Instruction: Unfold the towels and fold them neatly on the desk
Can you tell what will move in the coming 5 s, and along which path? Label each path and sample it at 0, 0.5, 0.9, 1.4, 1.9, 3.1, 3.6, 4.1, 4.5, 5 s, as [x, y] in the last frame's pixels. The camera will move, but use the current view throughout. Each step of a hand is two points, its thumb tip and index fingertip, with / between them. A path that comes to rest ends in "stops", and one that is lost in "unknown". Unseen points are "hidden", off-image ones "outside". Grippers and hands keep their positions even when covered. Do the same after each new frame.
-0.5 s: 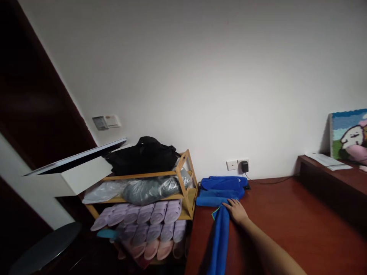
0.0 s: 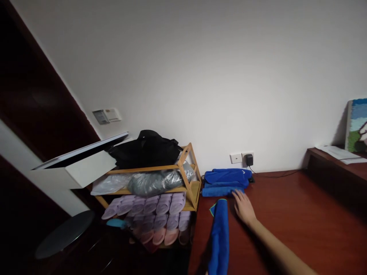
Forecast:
blue towel with green trim: hidden [242, 274] outside outside outside [282, 255] [275, 257] [274, 259] [274, 256] [268, 240]
right hand: [235, 205]/[230, 198] outside outside outside outside outside outside outside [324, 255]/[314, 237] [294, 218]/[291, 206]

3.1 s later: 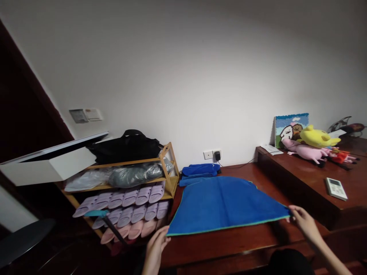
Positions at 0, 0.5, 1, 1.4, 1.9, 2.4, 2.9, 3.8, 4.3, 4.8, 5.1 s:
blue towel with green trim: [224, 205] [225, 215] [224, 217] [226, 218] [224, 211] [224, 209] [223, 210] stops
left hand: [168, 227]/[167, 228] [172, 253]/[176, 249] [174, 245]/[177, 246] [189, 229]/[190, 218] [206, 198]/[206, 192] [194, 196]/[193, 191] [192, 197]/[191, 191] [206, 193]/[205, 187] [196, 198]/[192, 192] [188, 200]/[187, 193] [227, 199]/[225, 190]
right hand: [290, 206]/[289, 207] [292, 230]/[289, 229] [278, 220]/[277, 220] [254, 211]/[252, 203] [243, 194]/[243, 188] [228, 192]/[229, 186] [236, 187]/[237, 182] [252, 186]/[253, 181] [252, 187]/[253, 181] [254, 191]/[254, 185] [256, 195]/[255, 189]

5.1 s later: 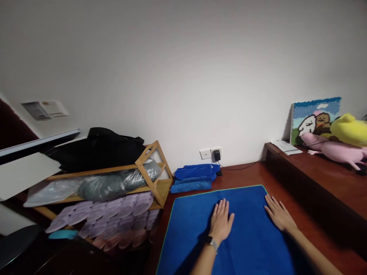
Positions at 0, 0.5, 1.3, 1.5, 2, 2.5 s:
blue towel with green trim: [224, 229] [225, 235] stops
left hand: [228, 214]/[225, 200] [184, 226]/[180, 214] [241, 234]/[236, 216] [231, 240]/[224, 222] [179, 253]/[173, 236] [201, 247]/[197, 230]
right hand: [265, 207]/[264, 197] [265, 207]/[264, 196] [271, 216]/[269, 204] [271, 216]/[269, 204] [271, 217]/[270, 205] [278, 234]/[276, 218]

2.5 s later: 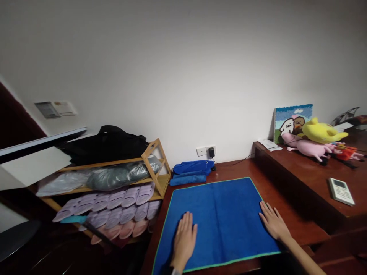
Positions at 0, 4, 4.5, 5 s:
blue towel with green trim: [216, 219] [190, 220] [189, 220] [183, 232]
right hand: [260, 215]/[259, 203] [174, 195]/[172, 197] [172, 193]/[170, 195] [190, 178]/[192, 179]

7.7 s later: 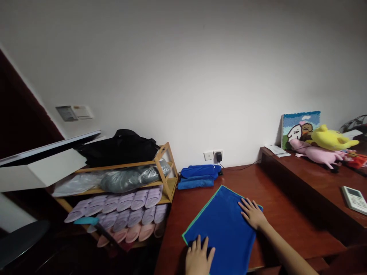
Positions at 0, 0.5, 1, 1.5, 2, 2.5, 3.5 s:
blue towel with green trim: [224, 229] [225, 227] [222, 219] [223, 216] [223, 216] [222, 217] [223, 220]
left hand: [210, 246]/[207, 234] [209, 234]/[207, 221] unknown
right hand: [242, 213]/[239, 203] [243, 211]/[246, 201] [232, 196]/[232, 189] [232, 194]/[234, 188] stops

